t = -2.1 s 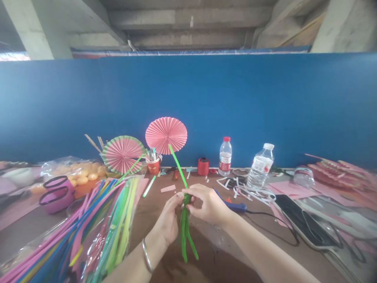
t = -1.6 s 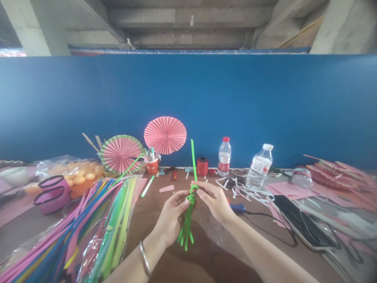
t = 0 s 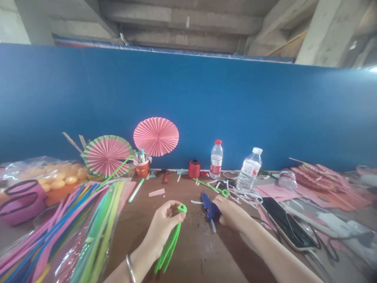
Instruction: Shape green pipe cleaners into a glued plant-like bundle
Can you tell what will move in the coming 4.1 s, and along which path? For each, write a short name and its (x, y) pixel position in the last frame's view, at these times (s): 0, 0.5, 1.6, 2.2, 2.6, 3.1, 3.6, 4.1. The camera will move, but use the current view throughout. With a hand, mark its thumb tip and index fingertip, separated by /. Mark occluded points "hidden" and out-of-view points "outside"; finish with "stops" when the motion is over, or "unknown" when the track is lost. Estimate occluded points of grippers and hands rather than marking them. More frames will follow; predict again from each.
green pipe cleaner bundle: (172, 238) (172, 232) (169, 242) (166, 245) (166, 246) (166, 243) (165, 244) (170, 239)
blue hot glue gun: (210, 208) (214, 201) (209, 222) (203, 222) (203, 226) (207, 225) (207, 225) (214, 202)
left hand: (185, 214)/(182, 207) (179, 206)/(177, 203) (185, 210)/(182, 207) (185, 211)/(178, 213) (185, 210)/(178, 213) (184, 209)/(178, 211) (184, 209)/(178, 211) (182, 205)/(175, 206)
right hand: (224, 217)/(213, 209) (224, 211)/(216, 209) (211, 230)/(205, 225) (212, 231)/(205, 224) (215, 227)/(207, 223) (216, 230)/(208, 223) (215, 232)/(207, 224) (213, 218)/(211, 218)

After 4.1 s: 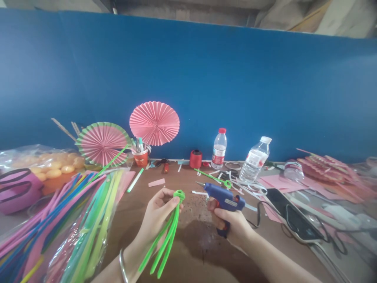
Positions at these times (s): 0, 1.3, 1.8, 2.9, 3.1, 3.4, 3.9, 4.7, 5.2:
green pipe cleaner bundle: (168, 233) (178, 240) (175, 241) (170, 237) (170, 236) (169, 235) (165, 235) (157, 233) (159, 233)
blue hot glue gun: (224, 200) (215, 213) (214, 216) (214, 218) (217, 219) (218, 222) (220, 227) (217, 232) (217, 232)
right hand: (215, 210)/(213, 210) (204, 221)/(204, 221) (204, 223)/(202, 220) (205, 222)/(203, 223) (208, 221)/(206, 222) (208, 224)/(207, 224) (211, 228)/(208, 220) (216, 229)/(207, 219) (215, 229)/(207, 220)

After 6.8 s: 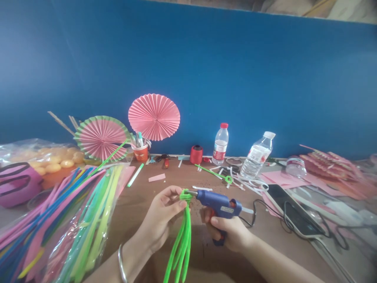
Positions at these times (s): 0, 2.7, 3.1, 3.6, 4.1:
green pipe cleaner bundle: (183, 236) (174, 225) (174, 226) (167, 216) (164, 209)
blue hot glue gun: (219, 206) (223, 208) (223, 208) (216, 201) (202, 197)
left hand: (188, 202)/(182, 195) (183, 199)/(178, 192) (183, 198)/(178, 191) (174, 189)/(174, 184) (166, 184)/(166, 180)
right hand: (214, 221)/(208, 221) (211, 215)/(212, 220) (211, 216)/(213, 222) (210, 206)/(209, 200) (213, 209)/(210, 195)

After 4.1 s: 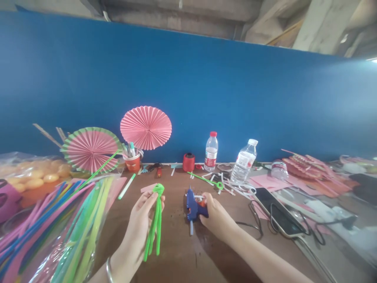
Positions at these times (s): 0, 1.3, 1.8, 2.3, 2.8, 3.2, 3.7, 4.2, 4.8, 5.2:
green pipe cleaner bundle: (156, 221) (163, 227) (166, 232) (166, 229) (168, 229) (167, 223) (162, 200) (162, 206) (120, 238) (113, 241)
single green pipe cleaner: (206, 181) (215, 166) (209, 177) (213, 196) (198, 179) (210, 180) (183, 186) (202, 197) (202, 185) (205, 190)
blue hot glue gun: (194, 206) (184, 206) stops
left hand: (159, 195)/(159, 191) (172, 200)/(167, 195) (173, 203)/(169, 197) (170, 203)/(167, 194) (170, 202)/(170, 194) (168, 200)/(164, 189) (163, 209)/(159, 205) (156, 211)/(164, 202) (181, 214)/(184, 207) (167, 206)/(168, 207)
right hand: (206, 216)/(203, 203) (216, 152)/(215, 154) (212, 154)/(216, 150) (202, 170)/(195, 162) (202, 164)/(201, 160) (207, 169)/(207, 161) (187, 189)/(183, 188) (202, 169)/(203, 171) (218, 160)/(220, 163) (237, 160)/(239, 166)

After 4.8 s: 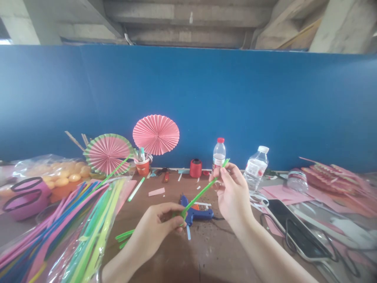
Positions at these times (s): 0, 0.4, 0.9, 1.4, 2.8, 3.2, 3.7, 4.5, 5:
green pipe cleaner bundle: (127, 237) (121, 238) (117, 239) (160, 219) (162, 217) (167, 209) (170, 212) (169, 206) (171, 208)
single green pipe cleaner: (203, 191) (205, 196) (226, 218) (199, 239) (189, 203) (222, 211) (227, 260) (184, 244) (181, 246)
left hand: (184, 219)/(187, 213) (171, 210)/(172, 211) (172, 229)/(172, 233) (160, 207)/(170, 198) (162, 224)/(167, 209) (167, 211)/(167, 208) (167, 214)/(166, 207) (170, 216)/(167, 203) (168, 219)/(165, 209)
right hand: (221, 167)/(224, 170) (241, 168)/(242, 174) (266, 173)/(266, 206) (182, 203)/(172, 222) (195, 197)/(191, 204) (220, 192)/(211, 191) (210, 202)/(207, 212) (186, 203)/(182, 208) (187, 206)/(180, 212)

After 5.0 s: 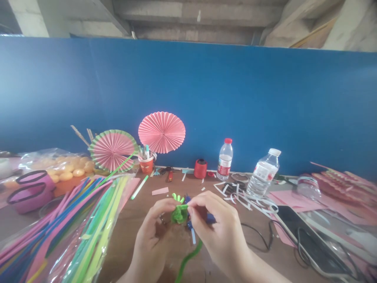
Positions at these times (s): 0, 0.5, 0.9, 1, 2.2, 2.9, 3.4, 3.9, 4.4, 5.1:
green pipe cleaner bundle: (179, 210) (179, 211) (178, 213) (178, 213) (179, 214) (179, 213) (175, 204) (175, 199) (181, 196) (184, 204)
single green pipe cleaner: (191, 254) (190, 255) (186, 252) (186, 252) (188, 260) (185, 259) (174, 254) (176, 248) (173, 245) (175, 239)
left hand: (176, 221)/(172, 211) (176, 221)/(173, 211) (173, 220)/(171, 209) (172, 221)/(170, 209) (171, 220)/(169, 212) (170, 219)/(170, 209) (170, 214)/(170, 202) (173, 215)/(172, 209) (171, 216)/(176, 209) (169, 216)/(173, 214)
right hand: (197, 209)/(190, 215) (195, 210)/(186, 214) (192, 212)/(184, 213) (191, 212)/(184, 213) (193, 215)/(187, 217) (192, 215)/(186, 217) (185, 214)/(184, 213) (187, 211)/(184, 210) (189, 212)/(182, 214) (187, 218)/(185, 225)

